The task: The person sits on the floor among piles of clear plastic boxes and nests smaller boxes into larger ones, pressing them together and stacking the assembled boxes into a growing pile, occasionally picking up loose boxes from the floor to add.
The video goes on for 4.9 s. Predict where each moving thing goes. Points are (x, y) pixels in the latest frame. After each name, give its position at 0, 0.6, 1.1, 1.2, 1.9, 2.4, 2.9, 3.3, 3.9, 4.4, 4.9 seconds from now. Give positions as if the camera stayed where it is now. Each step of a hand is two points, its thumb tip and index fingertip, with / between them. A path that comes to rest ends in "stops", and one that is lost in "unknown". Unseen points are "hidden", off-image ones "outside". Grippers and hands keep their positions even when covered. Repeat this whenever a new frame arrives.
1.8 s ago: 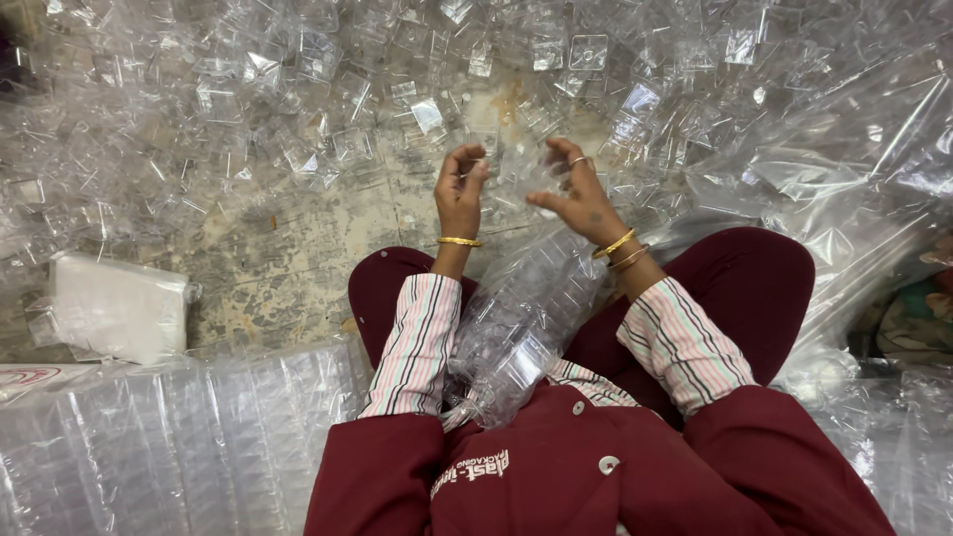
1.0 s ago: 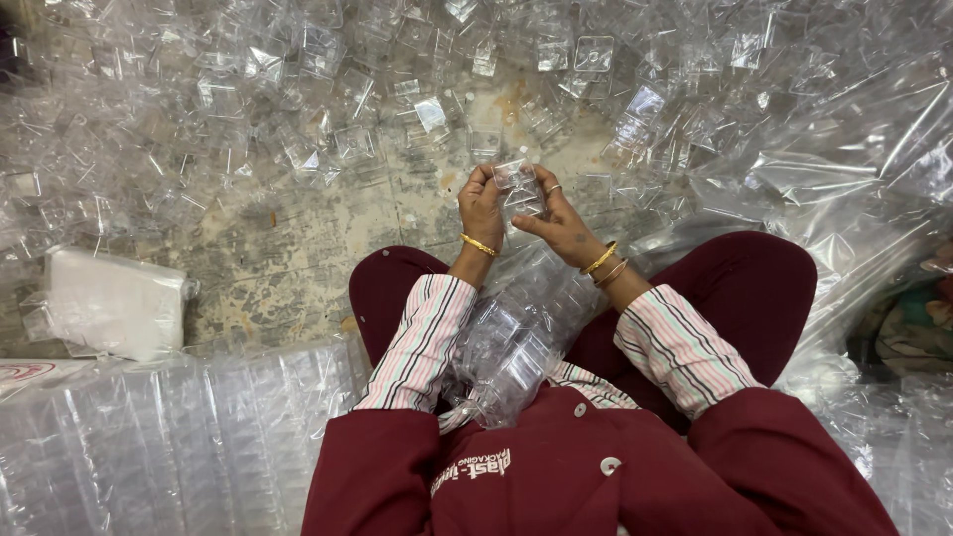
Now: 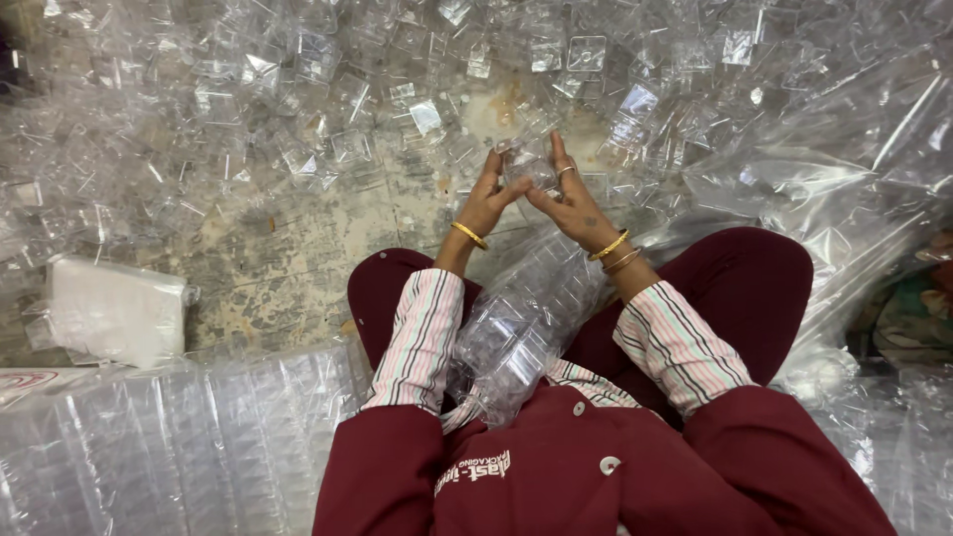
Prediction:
stack of nested clear boxes: (529, 164) (538, 175) (534, 159) (535, 164) (560, 146) (516, 166) (513, 167) (516, 162) (306, 196) (311, 219) (306, 226)
small clear plastic box: (424, 116) (424, 116) (424, 116) (424, 116) (419, 125) (472, 138) hidden hidden hidden hidden hidden
left hand: (521, 178)/(514, 142) (469, 162)/(463, 119) (497, 181)/(503, 121) (493, 165)/(484, 110) (432, 144)/(429, 115) (493, 161)/(464, 108) (500, 187)/(496, 133) (517, 171)/(505, 138) (344, 198)/(280, 197) (352, 208)/(272, 217) (412, 140)/(378, 100)
right hand: (528, 191)/(554, 128) (535, 185)/(548, 133) (535, 182)/(555, 144) (540, 177)/(556, 144) (592, 155)/(560, 145) (529, 195)/(539, 155) (534, 204)/(557, 148) (538, 190)/(543, 141) (539, 177)/(549, 145) (558, 184)/(568, 148) (562, 191)/(566, 139)

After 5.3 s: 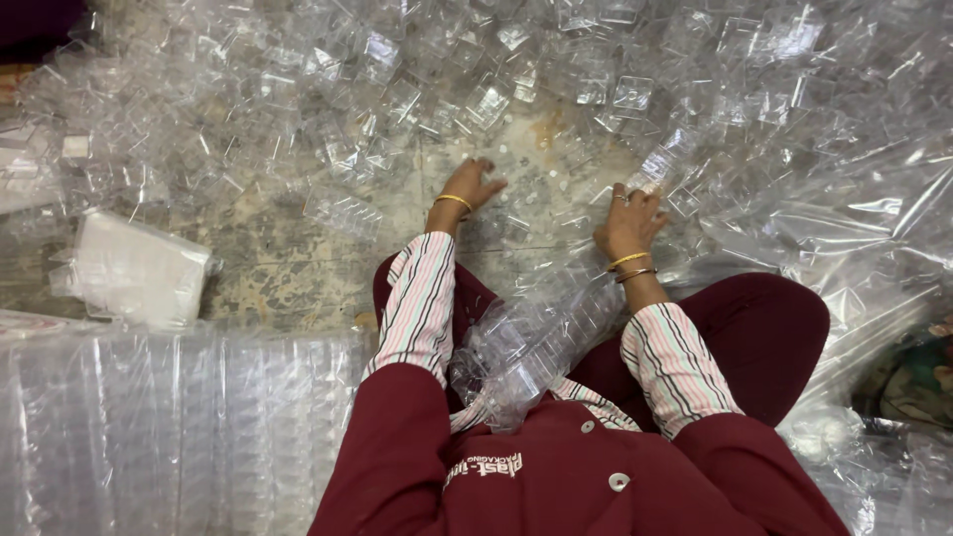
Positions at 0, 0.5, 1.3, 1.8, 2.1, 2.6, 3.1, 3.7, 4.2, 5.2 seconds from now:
long stack of nested clear boxes: hidden (568, 186) (573, 185) (557, 192) (548, 177) (597, 162) (520, 198) (528, 210) (526, 190) (598, 175)
left hand: (507, 179)/(495, 159) (567, 203)/(557, 153) (509, 153)/(512, 101) (528, 216)/(584, 190) (517, 192)/(527, 158) (512, 272)/(520, 236) (474, 177)/(478, 148) (509, 192)/(502, 138) (501, 164)/(495, 126) (377, 196)/(320, 185)
right hand: (602, 223)/(618, 179) (559, 208)/(580, 163) (584, 177)/(590, 152) (557, 210)/(576, 162) (572, 196)/(568, 166) (630, 165)/(603, 141) (548, 215)/(542, 184) (541, 222)/(541, 178) (558, 204)/(541, 175) (625, 180)/(572, 190)

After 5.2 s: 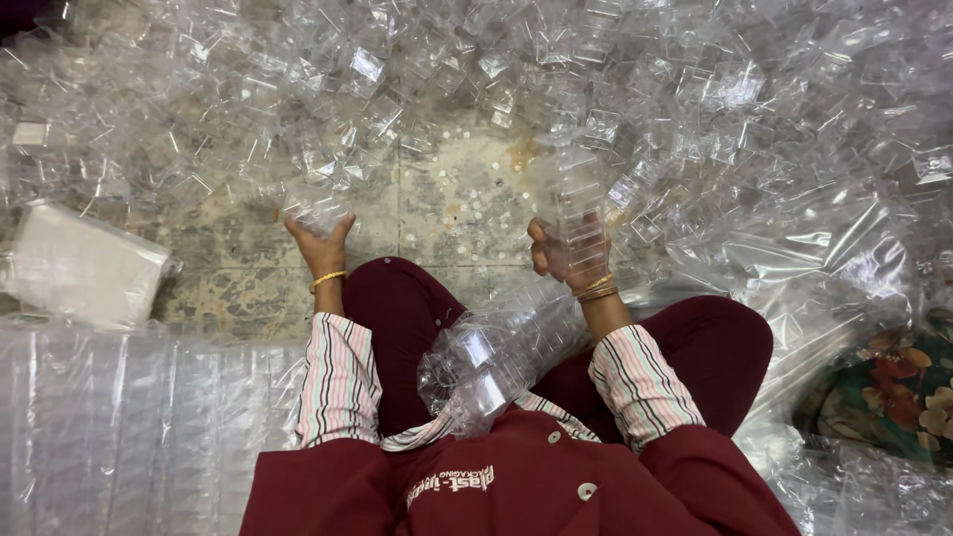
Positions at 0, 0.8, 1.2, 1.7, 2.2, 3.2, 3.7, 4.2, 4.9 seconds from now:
clear plastic bag of stacked boxes: (499, 350) (499, 350) (499, 350) (499, 350) (499, 350) (499, 350) (511, 313) (454, 354) (476, 294)
stack of nested clear boxes: (317, 208) (329, 149) (380, 150) hidden hidden hidden hidden hidden hidden
long stack of nested clear boxes: (570, 201) (512, 180) (457, 205) (463, 209) (542, 208) (301, 248) (410, 355) (423, 369) (367, 411)
left hand: (352, 209)/(294, 194) (350, 168)/(332, 139) (438, 195)/(373, 115) (350, 264)/(306, 195) (475, 287)/(424, 237) (372, 328)/(329, 297) (369, 412)/(330, 357) (394, 473)/(361, 418) (318, 485)/(397, 460)
right hand: (595, 208)/(545, 214) (546, 207)/(539, 171) (500, 262)/(505, 220) (548, 225)/(557, 222) (562, 276)/(544, 299) (473, 342)/(458, 320) (520, 319)/(505, 322) (484, 309)/(419, 292) (407, 348)/(386, 341)

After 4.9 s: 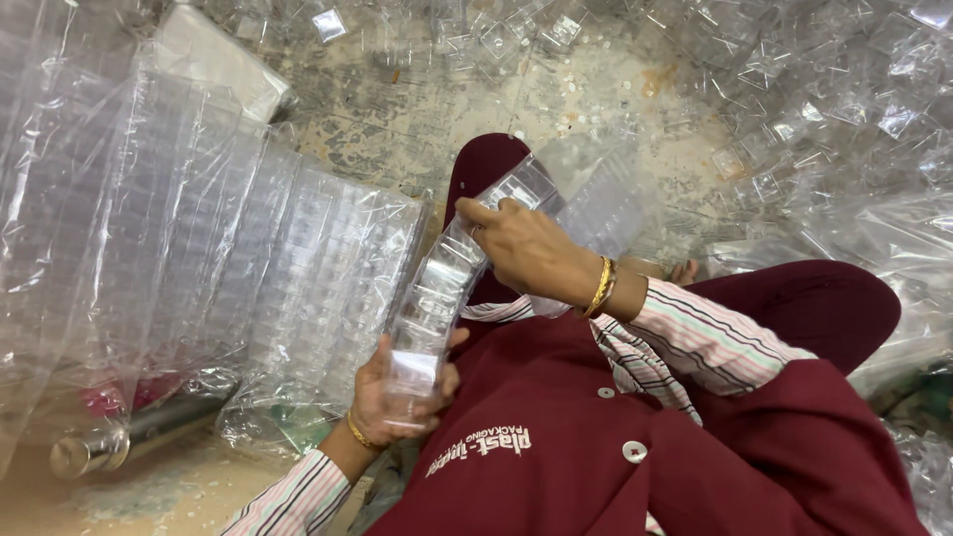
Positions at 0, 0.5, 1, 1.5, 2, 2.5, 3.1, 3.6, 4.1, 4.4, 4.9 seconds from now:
clear plastic bag of stacked boxes: (581, 208) (569, 208) (554, 209) (557, 245) (515, 250) (323, 301) (336, 286) stops
long stack of nested clear boxes: (444, 290) (450, 283) (490, 221) (543, 224) (509, 215) hidden hidden hidden hidden hidden hidden
left hand: (386, 339)/(459, 342) (396, 298)/(434, 306) (415, 297)/(423, 269) (464, 249)/(435, 208) (444, 268)/(411, 224) (216, 361)/(176, 360) (200, 336)/(124, 352) (566, 247)/(585, 220) (579, 254)/(592, 218) (585, 248)/(595, 208) (579, 207)/(603, 171)
right hand: (498, 241)/(478, 231) (490, 269)/(439, 236) (480, 279)/(422, 239) (454, 287)/(395, 244) (434, 339)/(364, 316) (475, 268)/(438, 264) (588, 185)/(573, 166) (850, 130)/(865, 112) (845, 98)/(880, 120) (737, 110)/(781, 108) (636, 174)/(674, 124)

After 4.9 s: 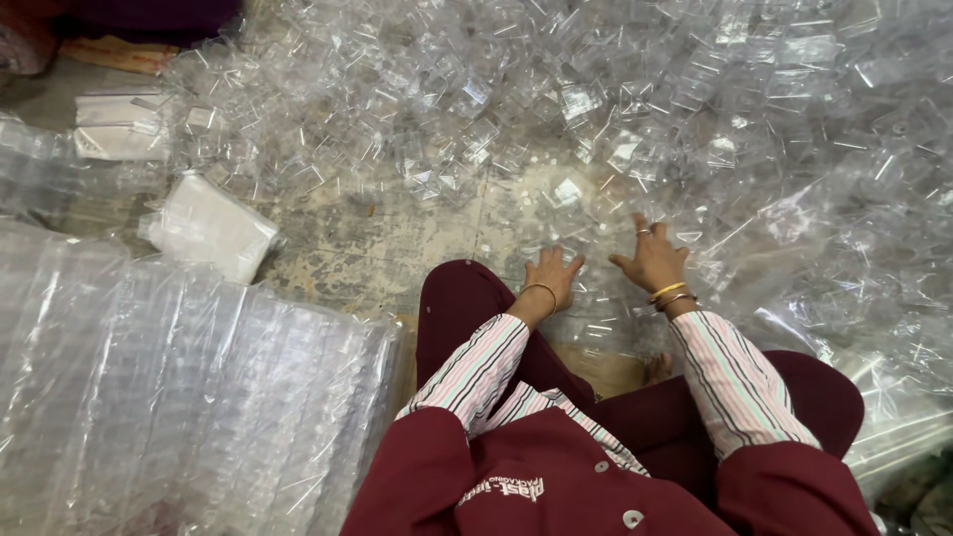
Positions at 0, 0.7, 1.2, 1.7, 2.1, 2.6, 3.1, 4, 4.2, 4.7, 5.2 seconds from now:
short stack of clear boxes: hidden hidden (680, 251) (680, 248) (646, 245) (622, 268) (609, 275) (653, 261) (657, 263) (621, 292) (605, 261)
small clear plastic box: hidden (579, 239) (572, 234) (571, 233) (571, 241) (575, 251) (587, 260) hidden hidden hidden hidden
small clear plastic box: hidden (602, 323) (602, 323) (602, 323) (602, 323) (602, 323) (602, 323) (601, 347) (601, 325) (606, 286) hidden
left hand: (563, 293)/(581, 257) (588, 249)/(576, 223) (578, 240)/(568, 213) (575, 238)/(561, 212) (566, 226)/(562, 212) (573, 237)/(577, 217) (586, 255)/(587, 233) (577, 376)/(611, 344) (588, 356)/(615, 314) (580, 311)/(616, 277) (575, 264)/(570, 233)
right hand: (610, 259)/(637, 210) (670, 249)/(694, 208) (647, 291)/(640, 254) (652, 269)/(646, 257) (638, 239)/(648, 227) (625, 267)/(638, 254) (615, 287)/(621, 259) (665, 267)/(668, 233) (668, 261)/(668, 232) (600, 306)/(620, 262) (593, 290)/(627, 243)

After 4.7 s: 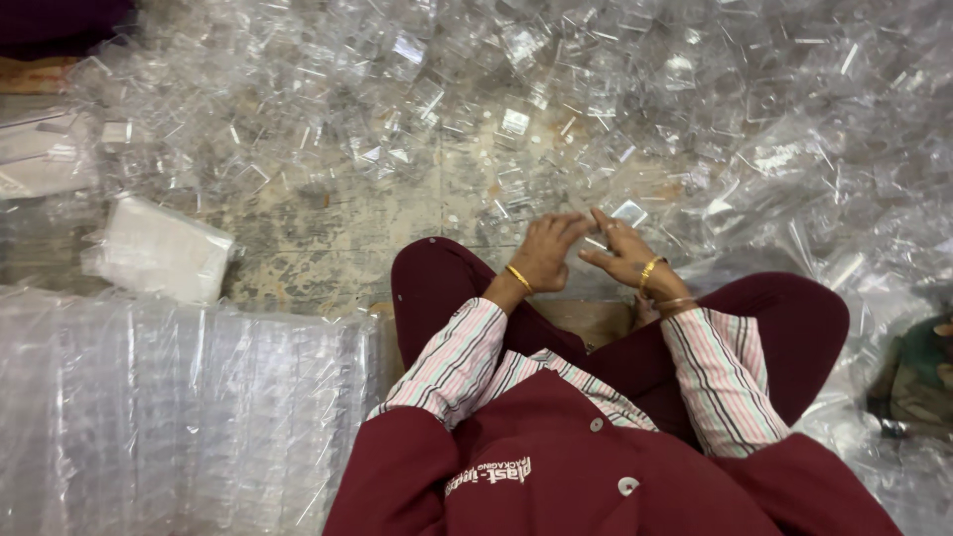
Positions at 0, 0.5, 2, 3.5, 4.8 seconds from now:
short stack of clear boxes: (599, 238) (577, 210) (600, 206) (572, 224) (562, 231)
left hand: (560, 265)/(591, 224) (547, 218)/(537, 187) (526, 206)/(502, 181) (556, 238)/(560, 224) (545, 211)/(542, 185)
right hand: (580, 256)/(594, 207) (570, 241)/(596, 187) (601, 215)/(616, 187) (572, 259)/(569, 213) (561, 255)/(569, 210)

